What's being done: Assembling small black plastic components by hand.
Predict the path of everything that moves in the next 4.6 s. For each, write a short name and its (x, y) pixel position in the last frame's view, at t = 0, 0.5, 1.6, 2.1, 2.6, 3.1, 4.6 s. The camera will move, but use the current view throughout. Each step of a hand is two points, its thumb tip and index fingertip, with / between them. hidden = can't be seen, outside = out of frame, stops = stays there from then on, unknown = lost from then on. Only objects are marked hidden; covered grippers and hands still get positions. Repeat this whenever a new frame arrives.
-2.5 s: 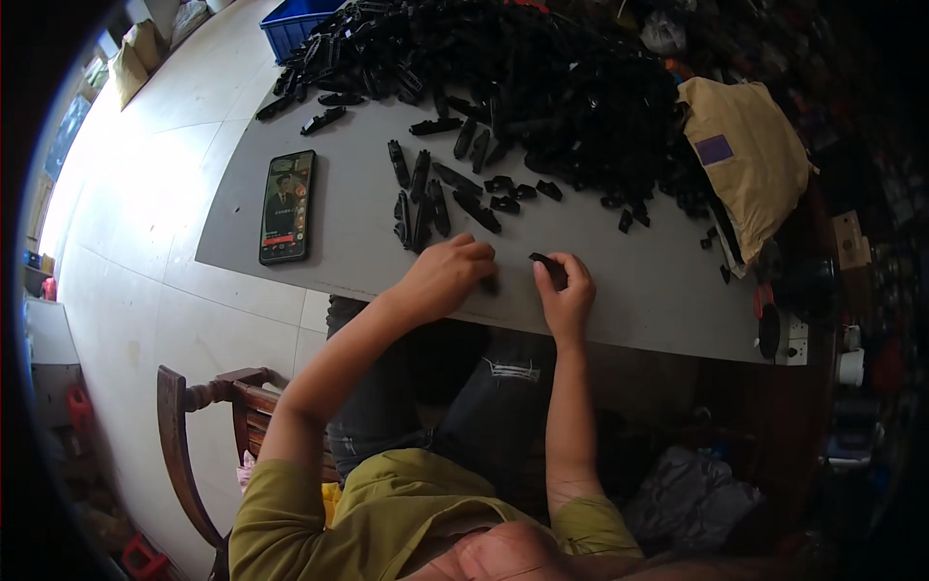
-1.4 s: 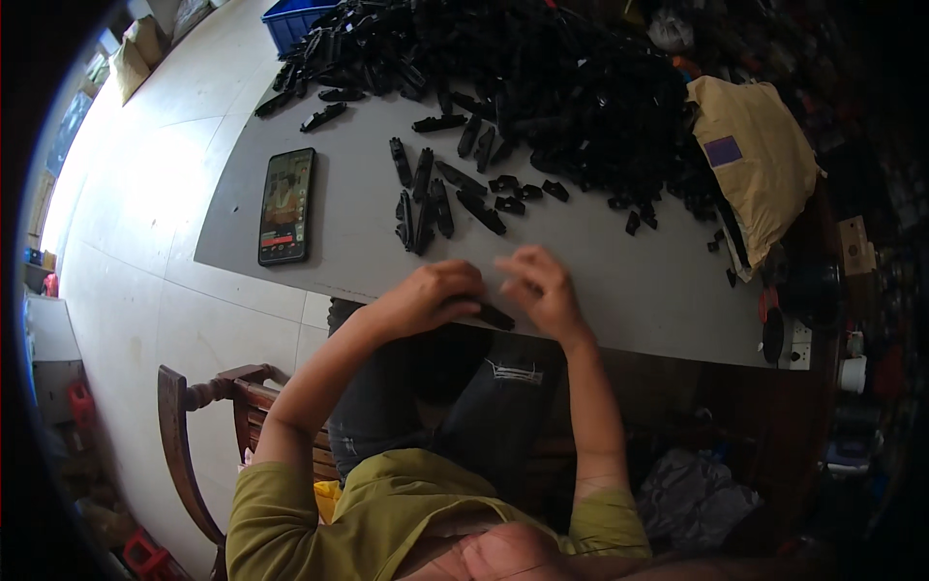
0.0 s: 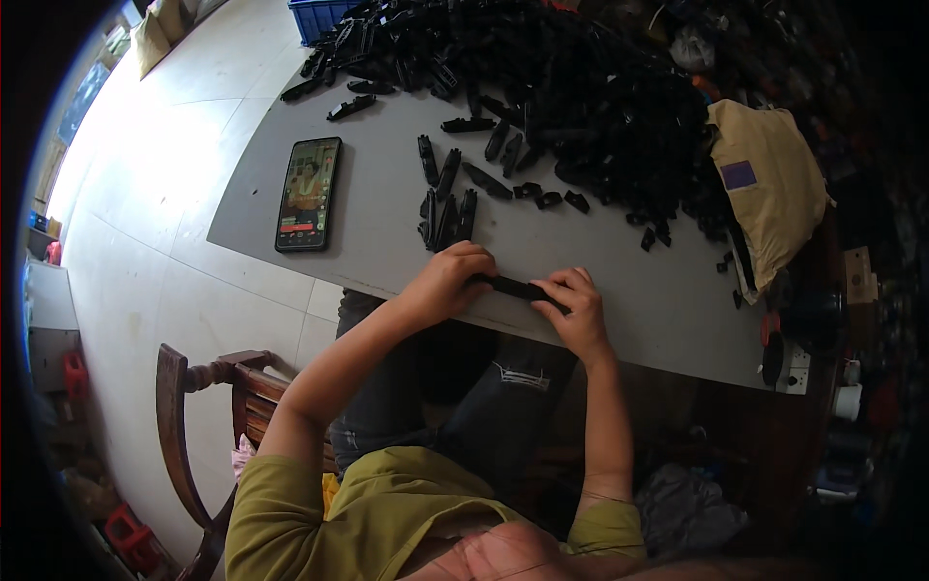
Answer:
long black plastic part: (505, 285) (504, 313) stops
long black plastic part: (467, 214) (471, 204) (495, 265) (495, 296) stops
long black plastic part: (447, 221) (447, 221) (447, 221) (470, 219) (495, 217) (506, 251) (497, 282)
long black plastic part: (486, 180) (486, 180) (486, 180) (486, 180) (486, 180) (486, 180) (511, 235)
small black plastic clip: (549, 199) (552, 202) (530, 271) hidden hidden hidden hidden
small black plastic clip: (576, 202) (576, 202) (576, 202) (573, 209) (591, 227) (543, 259) hidden
small black plastic clip: (527, 190) (527, 190) (527, 190) (527, 190) (527, 190) (527, 190) (553, 245)
left hand: (486, 290)/(495, 274) (481, 246)/(481, 223) (485, 275)/(493, 257) (446, 232)/(449, 213) (500, 232)/(507, 205) (488, 256)/(494, 239) (494, 236)/(498, 221)
right hand: (533, 305)/(534, 280) (553, 213)/(553, 190) (523, 280)/(518, 254) (572, 208)/(572, 193) (589, 226)/(585, 208) (532, 266)/(532, 240) (532, 246)/(541, 231)

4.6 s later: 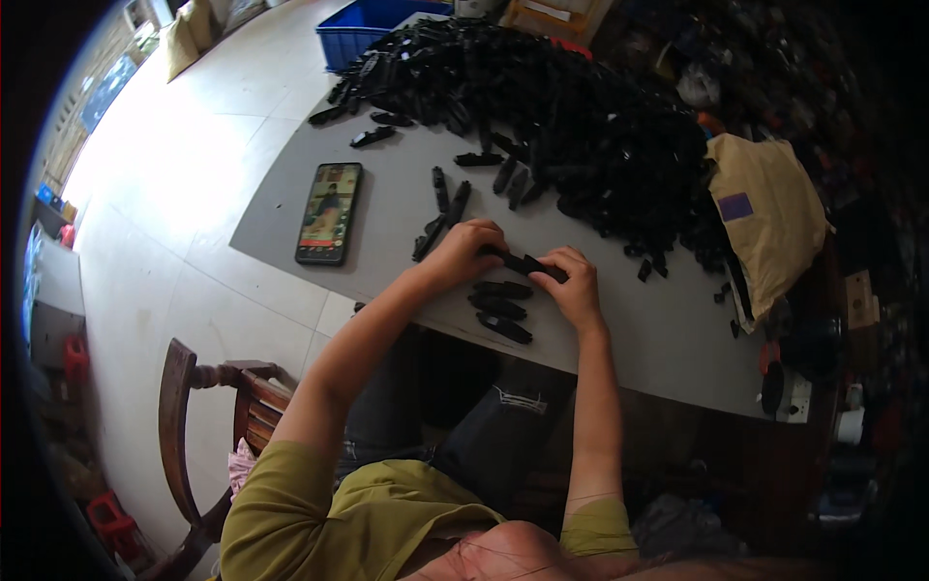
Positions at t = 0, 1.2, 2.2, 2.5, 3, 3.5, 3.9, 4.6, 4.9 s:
long black plastic part: (512, 261) (501, 290) stops
long black plastic part: (430, 237) (485, 239) (510, 260) (507, 260) (506, 279) stops
long black plastic part: (459, 203) (459, 203) (459, 203) (459, 203) (484, 198) (510, 241) (520, 248) (520, 254) (525, 255)
small black plastic clip: hidden (570, 249) (539, 271) (533, 268) hidden hidden hidden hidden hidden
small black plastic clip: hidden hidden hidden hidden (621, 256) (548, 252) (563, 269) (567, 274) (570, 274)
left hand: (497, 264)/(502, 249) (479, 256)/(494, 239) (494, 271)/(498, 254) (496, 273)/(499, 257) (492, 232)/(492, 213) (504, 256)/(510, 241) (505, 259)/(511, 245) (508, 263)/(516, 248) (512, 266)/(519, 251)
right hand: (532, 274)/(542, 260) (562, 256)/(568, 243) (537, 279)/(542, 265) (529, 269)/(534, 259) (621, 260)/(625, 250) (533, 254)/(541, 238) (546, 271)/(554, 258) (551, 278)/(557, 261) (554, 278)/(560, 265)

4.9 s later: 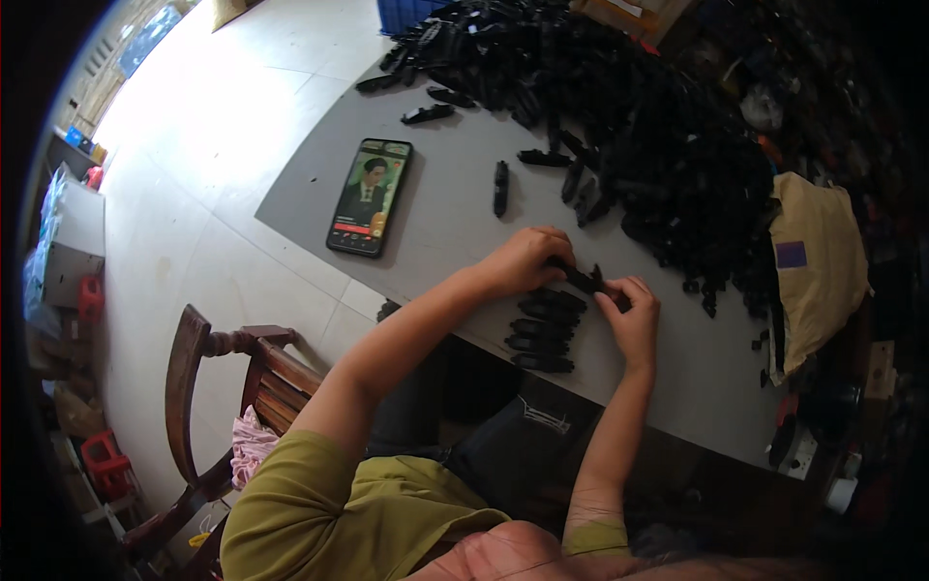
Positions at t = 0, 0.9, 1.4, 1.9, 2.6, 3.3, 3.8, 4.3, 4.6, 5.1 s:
long black plastic part: (579, 277) (572, 276) (563, 286) (507, 343) (507, 343) hidden hidden hidden hidden hidden
long black plastic part: (501, 189) (501, 189) (501, 189) (536, 233) (543, 280) (511, 351) stops
long black plastic part: (543, 158) (543, 158) (543, 158) (543, 158) (543, 158) (526, 154) (539, 168) (502, 206) (456, 215) (445, 210)
small black plastic clip: (617, 298) (615, 301) (590, 306) hidden hidden hidden hidden hidden hidden hidden
small black plastic clip: hidden hidden hidden (688, 284) (570, 290) hidden hidden hidden hidden hidden
left hand: (558, 278)/(569, 264) (550, 276)/(561, 261) (542, 285)/(555, 274) (509, 239)/(526, 225) (523, 281)/(533, 266) (587, 214)/(604, 168) (601, 246)/(622, 183) (584, 283)/(593, 207) (531, 280)/(547, 215) (532, 290)/(559, 283)
right hand: (600, 297)/(608, 285) (596, 300)/(606, 288) (569, 308)/(579, 295) (681, 290)/(691, 273) (568, 294)/(579, 279) (568, 327)/(580, 302) (667, 246)/(694, 232) (605, 251)/(642, 235) (577, 249)/(608, 227) (570, 336)/(563, 321)

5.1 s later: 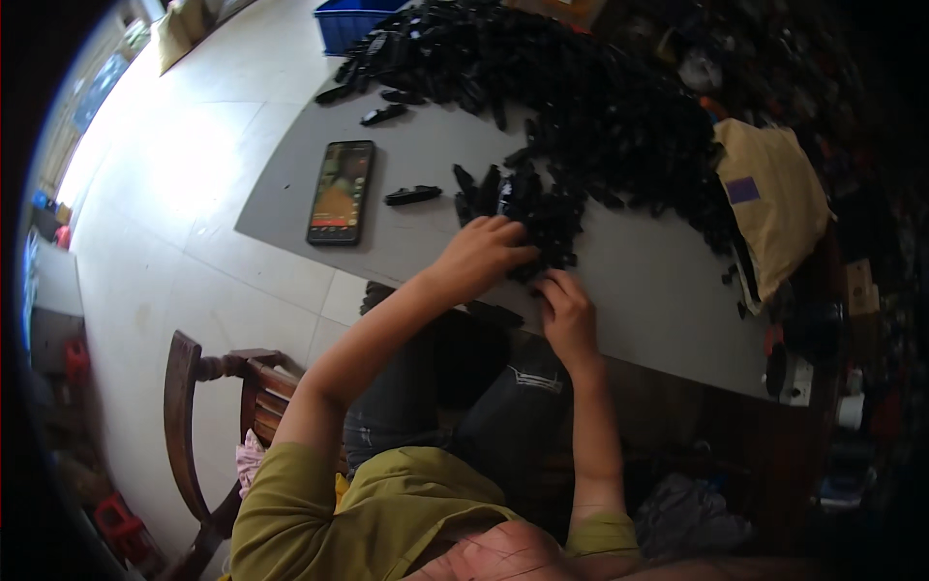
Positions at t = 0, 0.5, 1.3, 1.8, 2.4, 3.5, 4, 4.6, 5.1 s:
long black plastic part: hidden (482, 251) (485, 304) (486, 314) hidden hidden hidden hidden hidden
long black plastic part: (464, 211) (464, 211) (464, 211) (464, 211) (432, 260) hidden hidden hidden hidden
long black plastic part: hidden hidden (496, 245) (496, 245) (496, 245) (498, 249) (488, 278) (473, 285) (485, 295)
small black plastic clip: (540, 280) (518, 258) (519, 312) hidden hidden hidden hidden hidden hidden
small black plastic clip: hidden hidden (540, 282) (540, 282) (552, 308) hidden hidden hidden hidden
small black plastic clip: hidden hidden hidden hidden hidden hidden (521, 274) (507, 288) (517, 303)
left hand: (501, 256)/(524, 245) (479, 262)/(490, 230) (472, 311)/(483, 287) (472, 317)/(485, 304) (431, 276)/(438, 252) (477, 269)/(491, 246) (471, 294)/(478, 278) stops
right hand: (544, 295)/(535, 281) (518, 286)/(514, 273) (509, 314)/(519, 299) (501, 325)/(504, 303) (543, 306)/(554, 290) (516, 272)/(523, 254) (523, 277)/(524, 255) (493, 294)/(496, 271) (497, 309)/(500, 287)

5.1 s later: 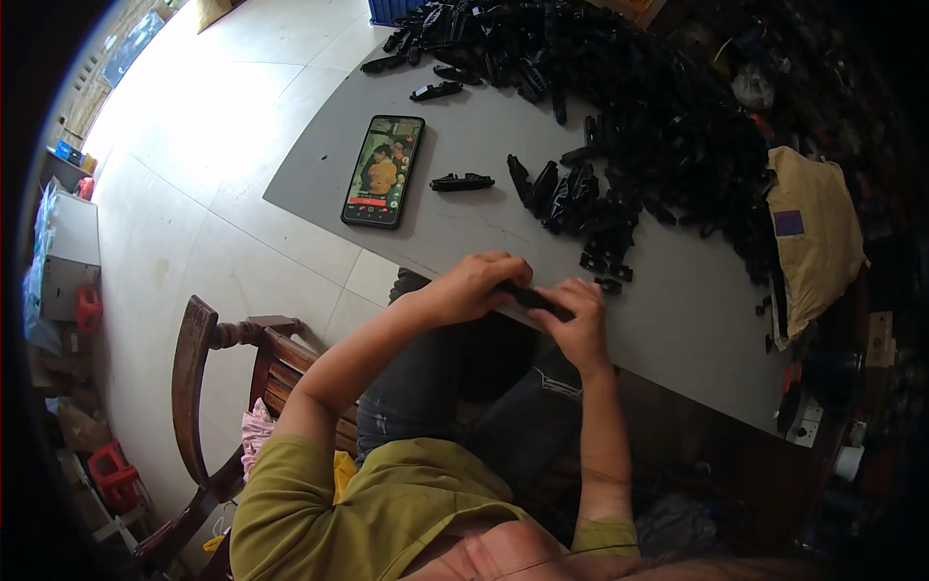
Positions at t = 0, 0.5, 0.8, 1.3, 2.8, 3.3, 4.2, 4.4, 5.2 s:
long black plastic part: (462, 183) (480, 206) (514, 266) (530, 288) hidden hidden hidden hidden hidden
long black plastic part: hidden hidden hidden hidden (528, 184) (538, 296) (538, 322) stops
long black plastic part: hidden hidden hidden hidden (570, 200) (570, 200) (516, 198) (521, 240) (547, 293)
small black plastic clip: hidden hidden hidden hidden (605, 277) (569, 306) hidden hidden hidden
small black plastic clip: hidden hidden hidden hidden hidden (618, 271) (609, 283) (610, 301) (575, 310)
left hand: (507, 299)/(517, 277) (471, 214)/(481, 197) (500, 268)/(510, 257) (515, 299)/(527, 280) (524, 200)/(520, 191) (525, 307)/(540, 289) (509, 215)/(516, 191) (512, 253)/(518, 230) (531, 298)/(543, 284)
right hand: (536, 312)/(542, 290) (579, 303)/(591, 282) (587, 294)/(594, 284) (608, 297)/(606, 273) (595, 283)/(600, 268) (554, 308)/(564, 285) (603, 287)/(609, 277) (599, 295)/(608, 280) (560, 311)/(567, 287)

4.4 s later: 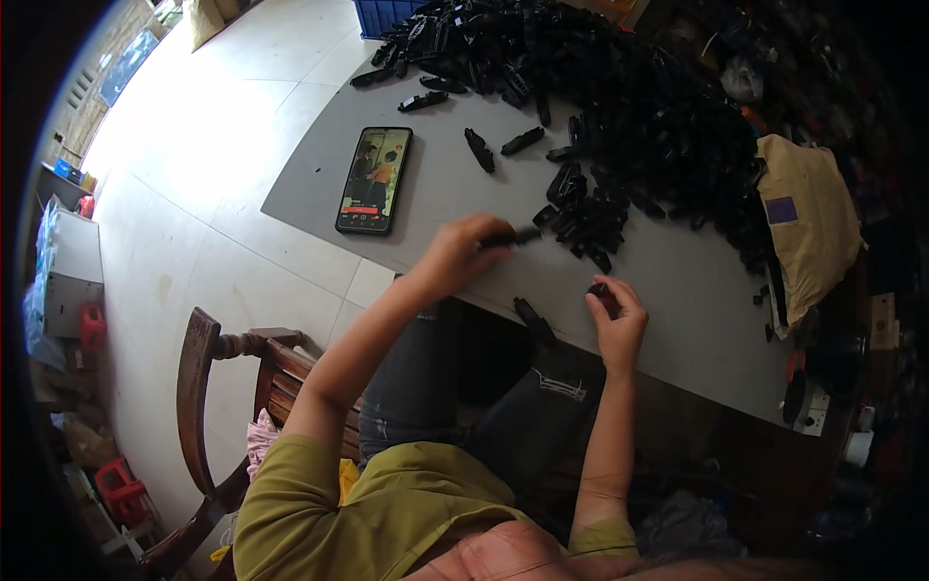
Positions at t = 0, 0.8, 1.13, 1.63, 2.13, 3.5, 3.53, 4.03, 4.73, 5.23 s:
long black plastic part: (479, 150) (479, 150) (479, 150) (479, 150) (479, 150) (539, 267) (539, 268) (539, 282) (541, 295) hidden
long black plastic part: (508, 238) (540, 292) (534, 319) hidden hidden hidden hidden hidden hidden hidden
long black plastic part: hidden hidden hidden hidden (540, 278) (530, 308) stops
long black plastic part: hidden hidden hidden hidden hidden hidden hidden hidden (550, 249) (557, 282)
small black plastic clip: (604, 298) (568, 308) hidden hidden hidden hidden hidden hidden hidden hidden
small black plastic clip: hidden hidden hidden hidden hidden hidden hidden hidden (592, 285) (579, 302)
left hand: (504, 254)/(509, 230) (525, 298)/(536, 283) (525, 287)/(534, 275) (568, 230)/(569, 213) (524, 285)/(531, 270) (531, 274)/(539, 263) (530, 275)/(538, 263) (533, 280)/(544, 269) (535, 264)/(552, 247) (539, 286)/(557, 272)
right hand: (593, 292)/(602, 277) (555, 310)/(561, 285) (565, 267)/(579, 254) (575, 244)/(587, 245) (557, 294)/(565, 273) (562, 279)/(568, 254) (561, 281)/(569, 258) (552, 288)/(559, 264) (585, 283)/(597, 270) (568, 295)/(577, 275)

